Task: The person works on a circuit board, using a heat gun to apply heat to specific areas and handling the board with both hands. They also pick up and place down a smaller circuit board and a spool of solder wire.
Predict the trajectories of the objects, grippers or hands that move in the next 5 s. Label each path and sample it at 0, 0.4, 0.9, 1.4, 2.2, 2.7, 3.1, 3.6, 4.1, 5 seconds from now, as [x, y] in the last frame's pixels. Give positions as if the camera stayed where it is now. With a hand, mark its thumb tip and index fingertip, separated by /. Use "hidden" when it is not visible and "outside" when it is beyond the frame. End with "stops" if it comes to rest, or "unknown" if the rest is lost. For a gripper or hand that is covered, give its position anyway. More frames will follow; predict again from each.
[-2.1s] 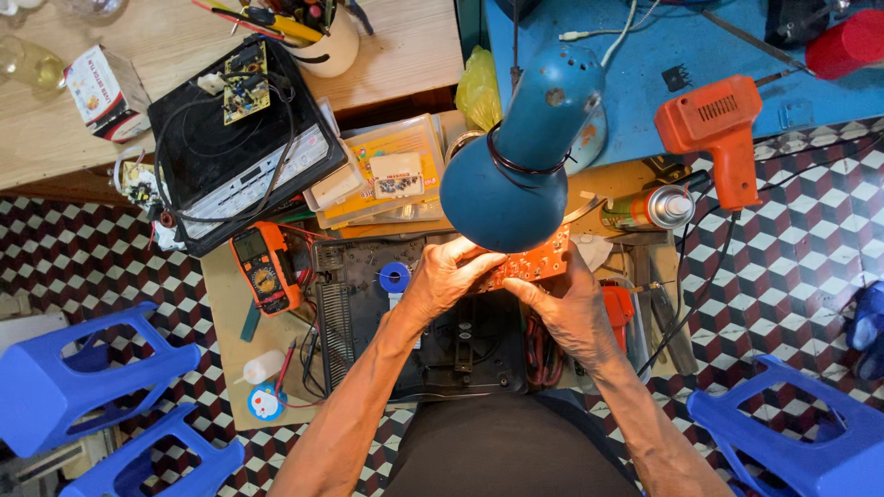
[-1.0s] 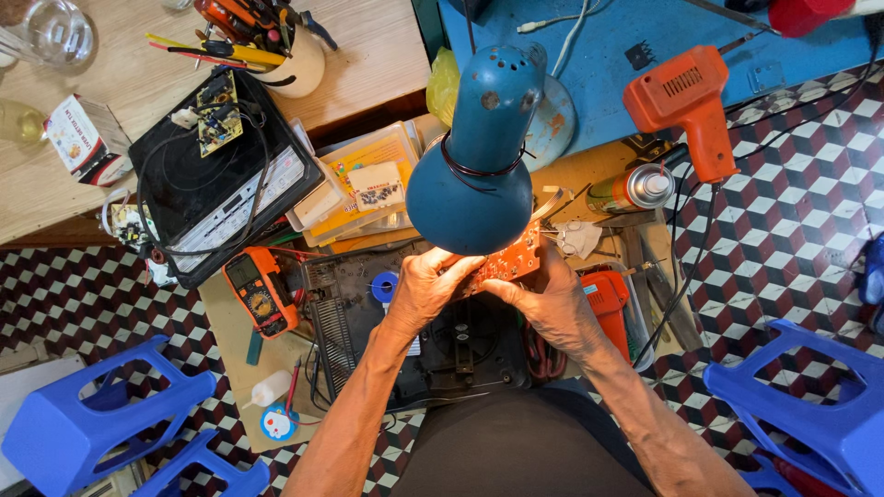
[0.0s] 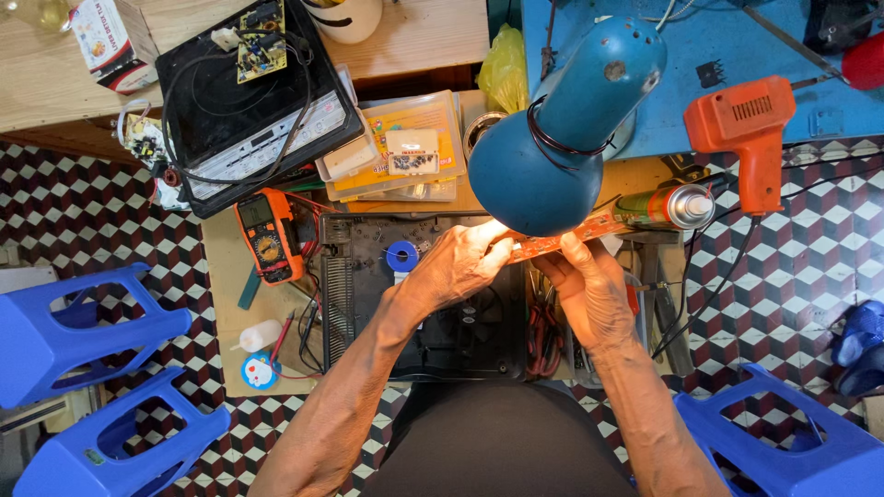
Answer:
long green and orange circuit board: [555, 239] [551, 244] [527, 256] [501, 331] [538, 235] [531, 239] [497, 281] [450, 318] [458, 303] [460, 307]
left hand: [495, 247]/[513, 231] [499, 270]/[497, 267] [497, 278]/[492, 255] [492, 318]/[500, 297] [559, 259]/[551, 233] [551, 275]/[542, 236] [474, 294]/[477, 285] [425, 333]/[433, 331] [436, 316]/[441, 314] [438, 318]/[444, 316]
right hand: [570, 245]/[563, 215] [589, 258]/[574, 224] [578, 244]/[560, 228] [478, 266]/[477, 247] [602, 292]/[634, 254] [592, 299]/[622, 258] [539, 315]/[528, 303] [481, 339]/[485, 319] [479, 356]/[491, 310] [483, 357]/[492, 315]

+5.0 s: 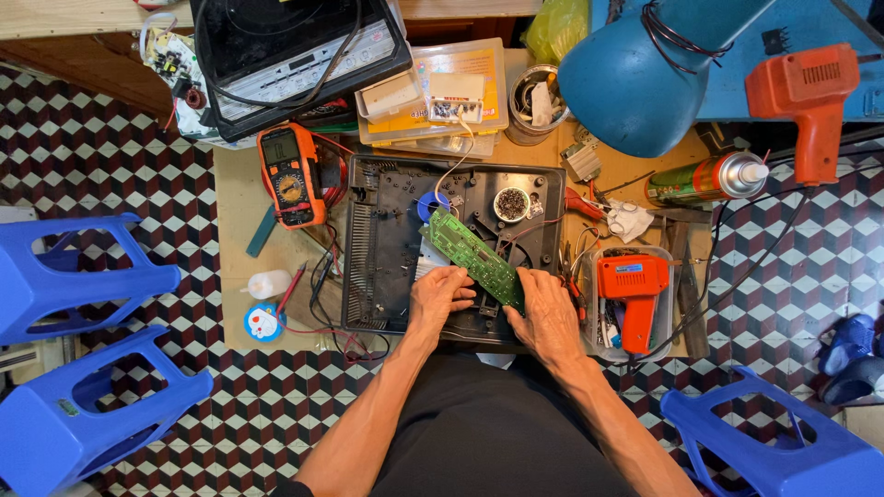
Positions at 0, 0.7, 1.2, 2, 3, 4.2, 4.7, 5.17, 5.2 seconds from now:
long green and orange circuit board: [481, 265] [464, 278] [470, 269] [476, 281] stops
orange soldering gun with label: [633, 283] [633, 283] [633, 283] [633, 283] [644, 286] [638, 296] [613, 327] [570, 344] [569, 343]
blue spool of solder wire: [432, 206] [432, 206] [432, 206] [432, 206] [432, 206] [432, 206] [410, 205] [421, 217] [420, 217]
left hand: [461, 271]/[464, 273] [441, 283]/[446, 283] [447, 277]/[453, 277] [402, 201]/[410, 213] [409, 173]/[413, 172] [390, 183]/[390, 164] [421, 244]/[422, 232] [444, 271]/[442, 261] [446, 272]/[443, 264]
right hand: [507, 311]/[520, 268] [490, 325]/[500, 282] [493, 317]/[506, 274] [546, 296]/[562, 266] [639, 316]/[675, 301] [616, 329]/[625, 300] [557, 341]/[560, 348] [518, 357]/[539, 324] [516, 357]/[536, 325]

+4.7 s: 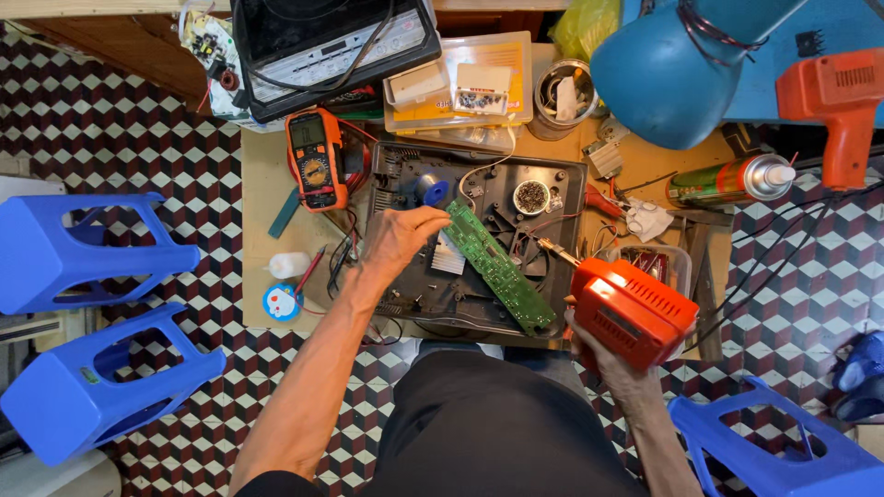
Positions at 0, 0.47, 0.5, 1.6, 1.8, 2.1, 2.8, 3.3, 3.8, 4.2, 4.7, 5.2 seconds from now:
orange soldering gun with label: [630, 312] [582, 329] [581, 328] [561, 305] [559, 303] [561, 304] [556, 302] [558, 303] [558, 302] [556, 303] [569, 302] [606, 249]
left hand: [445, 223]/[446, 212] [466, 251]/[464, 241] [468, 252]/[465, 244] [475, 255]/[476, 248] [477, 254]/[474, 252] [474, 254]/[470, 254] [477, 257]/[472, 257] [478, 256]/[473, 258] [478, 257]/[473, 257] [478, 257]/[472, 258] [480, 253]/[476, 254] [473, 249]/[475, 241]
right hand: [574, 322]/[576, 331] [535, 336]/[556, 307] [533, 337]/[553, 308] [521, 315]/[524, 318] [519, 313]/[522, 317] [521, 313]/[524, 318] [518, 315]/[522, 318] [519, 318]/[524, 320] [519, 316]/[523, 317] [520, 316]/[523, 319] [525, 307]/[533, 303] [557, 255]/[564, 256]

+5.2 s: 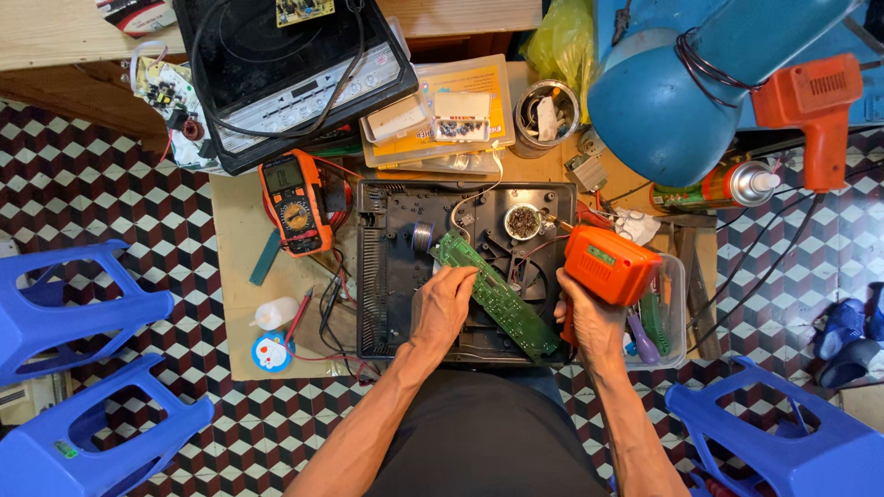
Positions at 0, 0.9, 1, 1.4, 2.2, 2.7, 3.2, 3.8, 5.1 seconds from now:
orange soldering gun with label: [609, 266] [606, 271] [612, 282] [575, 333] [563, 327] stops
right hand: [559, 276]/[566, 274] [558, 281]/[561, 282] [562, 288]/[567, 286] [529, 341]/[536, 334] [524, 339]/[526, 346] stops

